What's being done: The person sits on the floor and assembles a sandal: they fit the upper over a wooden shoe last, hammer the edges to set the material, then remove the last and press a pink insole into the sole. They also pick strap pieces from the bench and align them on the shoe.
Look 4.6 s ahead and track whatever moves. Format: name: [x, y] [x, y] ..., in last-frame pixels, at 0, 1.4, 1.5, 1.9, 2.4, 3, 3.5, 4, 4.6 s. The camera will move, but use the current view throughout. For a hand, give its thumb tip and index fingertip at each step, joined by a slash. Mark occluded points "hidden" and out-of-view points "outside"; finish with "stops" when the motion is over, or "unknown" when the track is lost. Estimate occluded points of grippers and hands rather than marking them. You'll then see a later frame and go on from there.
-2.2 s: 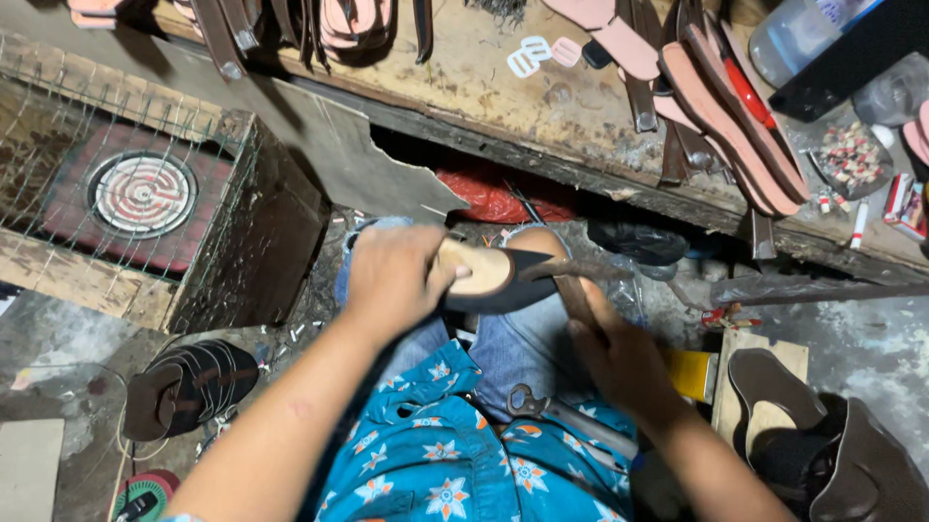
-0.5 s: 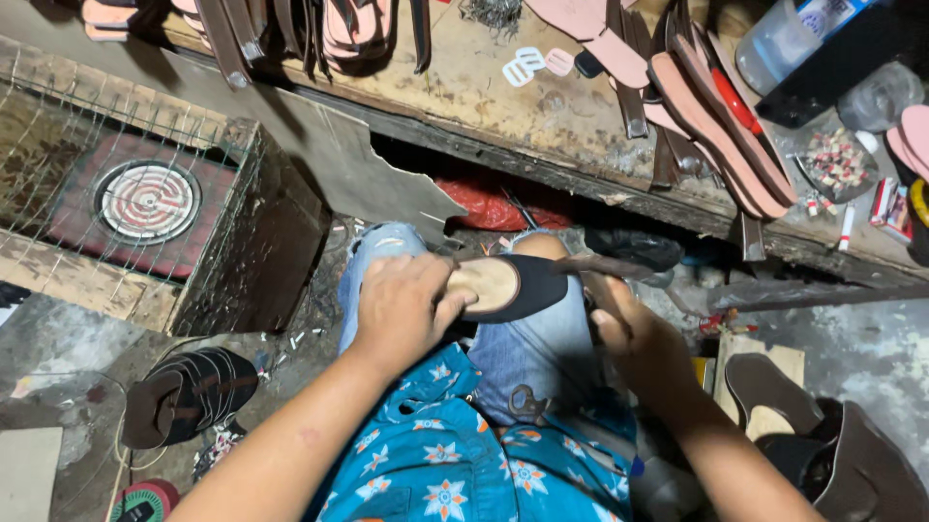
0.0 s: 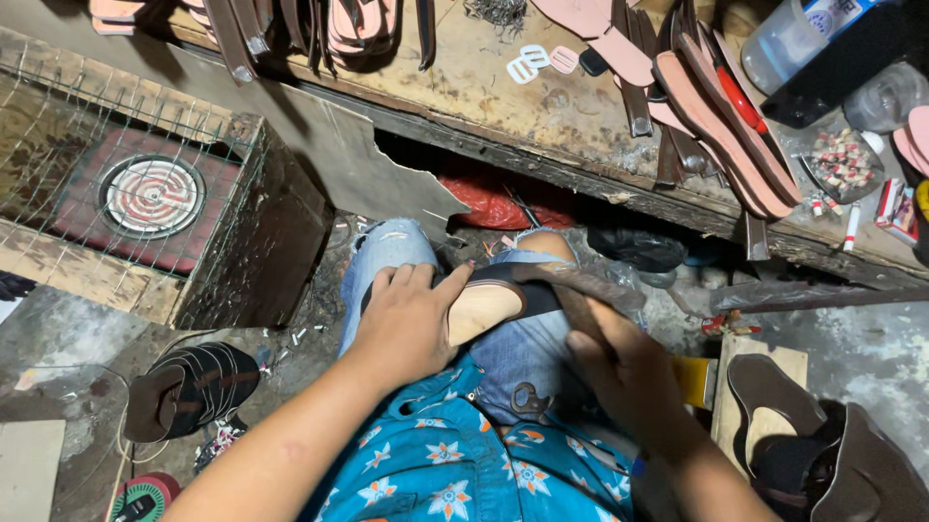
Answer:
black shoe on wooden last: [472, 302] [477, 287] [478, 287] [485, 265] [419, 266] [380, 282] [496, 268] [483, 272] [481, 274]
wooden-handled cobbler's hammer: [581, 312] [639, 310] [653, 308] [682, 305] [567, 287] [514, 281] [631, 257] [629, 312] [663, 293]
left hand: [452, 325]/[468, 267] [463, 328]/[481, 263] [488, 348]/[485, 259] [527, 287]/[525, 239] [439, 285]/[430, 232] [408, 318]/[386, 256] [508, 317]/[522, 250] [493, 301]/[535, 251] [487, 300]/[531, 255]
right hand: [580, 340]/[588, 306] [628, 342]/[651, 293] [635, 338]/[656, 291] [645, 339]/[672, 268] [569, 325]/[562, 268] [512, 323]/[521, 260] [588, 270]/[627, 248] [610, 341]/[635, 291] [639, 317]/[666, 270]

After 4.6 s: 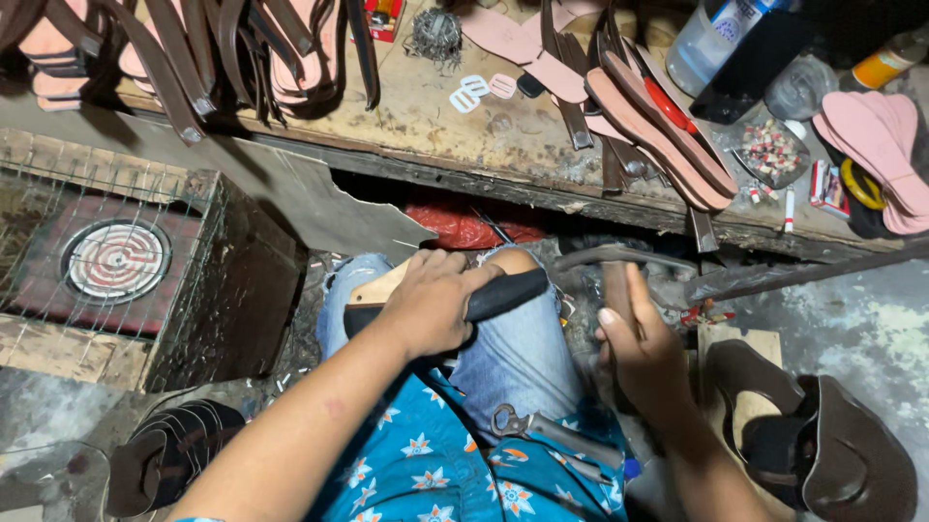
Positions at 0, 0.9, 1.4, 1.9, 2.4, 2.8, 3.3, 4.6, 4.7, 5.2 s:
black shoe on wooden last: [450, 297] [461, 301] [450, 281] [373, 315] [376, 304] [358, 292] [325, 280] [350, 258] [359, 267] [355, 305]
wooden-handled cobbler's hammer: [617, 294] [556, 290] [539, 163] [508, 164] stops
grey-handled pincers: [555, 436] [555, 436] [555, 436] hidden hidden hidden [555, 181] [521, 128] stops
left hand: [459, 322]/[495, 273] [465, 328]/[452, 290] [453, 342]/[416, 260] [351, 290]/[382, 274] [319, 274]/[389, 267] [296, 264]/[357, 253] [282, 255]/[338, 238] [288, 223]/[352, 204] [297, 238]/[349, 213] [325, 281]/[382, 274]
right hand: [605, 319]/[625, 271] [549, 316]/[555, 275] [553, 194]/[552, 161] [540, 264]/[550, 253] [592, 416]/[587, 396] [583, 400]/[576, 394] [559, 215]/[563, 200] [437, 226]/[406, 230] [404, 320]/[395, 246] [376, 390]/[375, 290]

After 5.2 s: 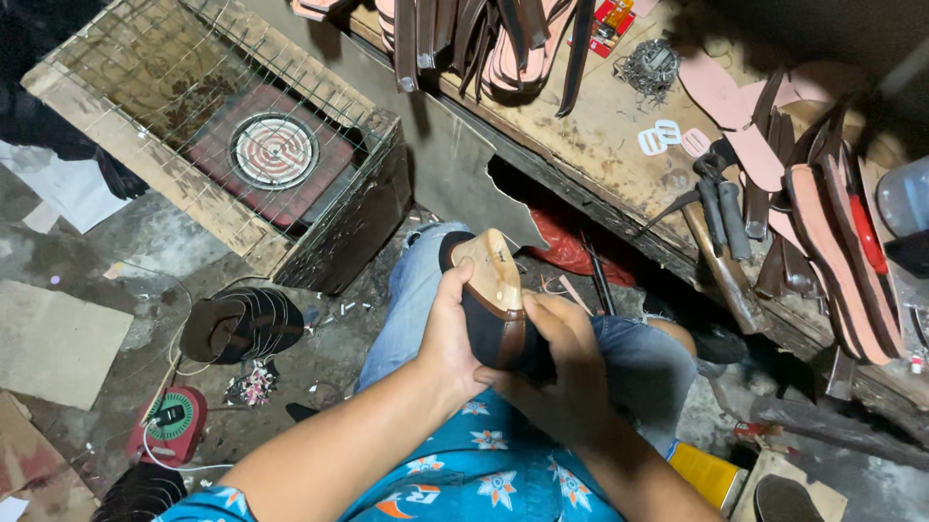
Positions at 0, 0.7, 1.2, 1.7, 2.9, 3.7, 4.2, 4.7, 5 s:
black shoe on wooden last: [489, 297] [474, 289] [478, 297] [479, 285] [436, 260] [420, 313] [436, 322] [438, 319] [438, 333]
black strap with brown edging: [578, 55] [578, 55] [578, 55] [578, 55] [578, 55] [578, 55] [578, 55] [624, 12] [453, 189]
left hand: [467, 262]/[516, 276] [447, 252]/[491, 262] [454, 271]/[500, 278] [447, 255]/[490, 257] [403, 248]/[473, 249] [428, 291]/[433, 284] [452, 300]/[409, 257] [440, 277]/[414, 233] [466, 264]/[460, 208]
right hand: [480, 381]/[525, 299] [478, 387]/[523, 281] [487, 363]/[520, 307] [538, 340]/[526, 296] [492, 361]/[514, 336] [641, 441]/[603, 385] [576, 201]/[574, 182] [603, 77]/[619, 47] [556, 276]/[560, 250]

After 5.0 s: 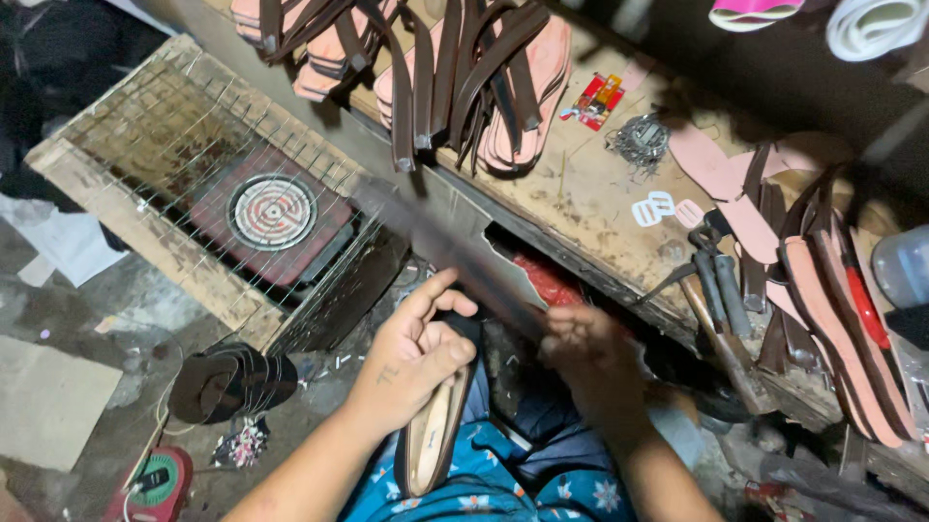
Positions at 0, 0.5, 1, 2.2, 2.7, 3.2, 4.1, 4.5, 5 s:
black shoe on wooden last: [436, 406] [439, 396] [441, 392] [545, 412] [558, 395] [530, 381] [531, 378] [532, 382] [533, 389]
black strap with brown edging: [450, 257] [437, 337] [444, 361] [537, 433] [526, 374] [525, 353] [529, 355] [527, 358] [530, 370]
left hand: [464, 343]/[458, 283] [429, 324]/[440, 320] [406, 373]/[416, 388] [485, 406]/[549, 412] [534, 426]/[550, 336] [533, 423]/[523, 330] [533, 417]/[534, 348] [535, 418]/[532, 367] [521, 413]/[514, 405]
right hand: [554, 343]/[557, 316] [500, 378]/[496, 374] [478, 392]/[482, 412] [579, 434]/[566, 404] [525, 444]/[512, 416] [544, 355]/[539, 339] [571, 375]/[543, 349] [556, 393]/[532, 370] [558, 397]/[536, 380]

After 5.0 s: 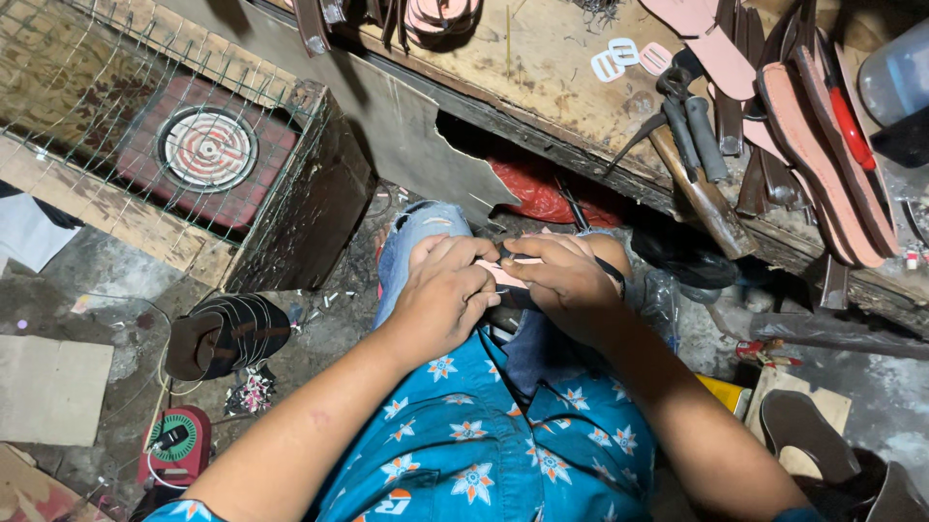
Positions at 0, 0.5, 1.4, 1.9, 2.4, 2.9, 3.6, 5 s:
black shoe on wooden last: [505, 276] [509, 276] [519, 273] [534, 274] [534, 272] [530, 270] [524, 269] [541, 282]
wooden-handled cobbler's hammer: [692, 181] [692, 181] [692, 181] [692, 181] [686, 159] [612, 260] [558, 315] [644, 130]
grey-handled pincers: [691, 125] [691, 125] [691, 125] [688, 114] [747, 113] stops
left hand: [495, 300]/[487, 294] [498, 295]/[485, 276] [496, 287]/[500, 265] [501, 281]/[497, 268] [507, 276]/[500, 264] [499, 264]/[498, 260] [506, 303]/[492, 238] [539, 310]/[526, 257]
right hand: [535, 283]/[510, 270] [518, 294]/[506, 268] [543, 262]/[543, 245] [679, 143]/[713, 115] [674, 181]/[708, 148] [614, 296]/[626, 242] [546, 337]/[542, 291] [637, 162]/[654, 124]

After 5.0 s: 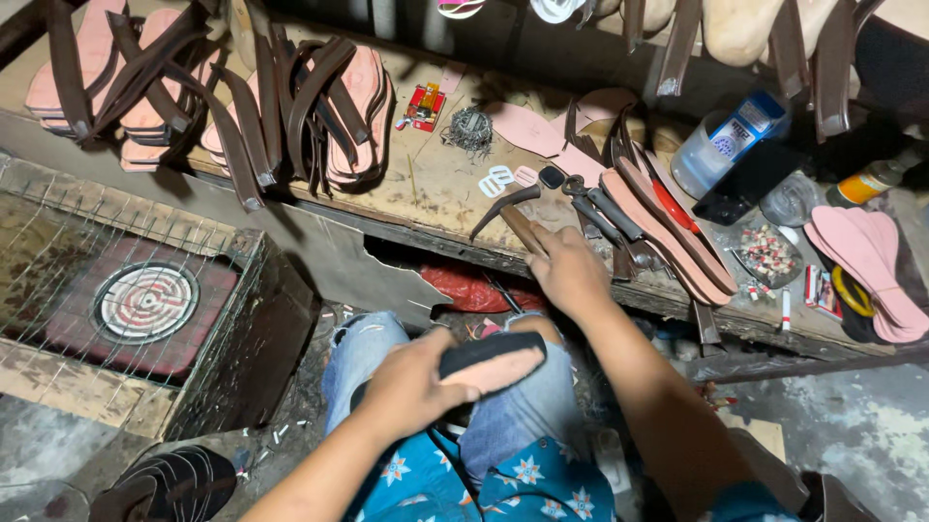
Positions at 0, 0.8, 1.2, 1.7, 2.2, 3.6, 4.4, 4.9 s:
black shoe on wooden last: [472, 370] [302, 348] [338, 353] [317, 358] [424, 397] [428, 396] [398, 380] [369, 370]
grey-handled pincers: [598, 209] [568, 214] [401, 422] [520, 373] [582, 434] [454, 372] [450, 355] [427, 361]
black strap with brown edging: hidden [336, 384] [346, 384] [359, 384] [454, 427] hidden hidden hidden
left hand: [474, 396]/[455, 350] [306, 341]/[270, 286] [293, 326]/[343, 298] [282, 326]/[279, 287] [354, 328]/[392, 324] [382, 324]/[417, 332] [375, 330]/[396, 330] [371, 341]/[376, 328]
right hand: [531, 255]/[536, 226] [584, 248]/[563, 211] [415, 439]/[381, 420] [524, 376]/[519, 355] [591, 471]/[594, 435] [463, 393]/[473, 378] [420, 386]/[431, 364] [397, 383]/[407, 362]

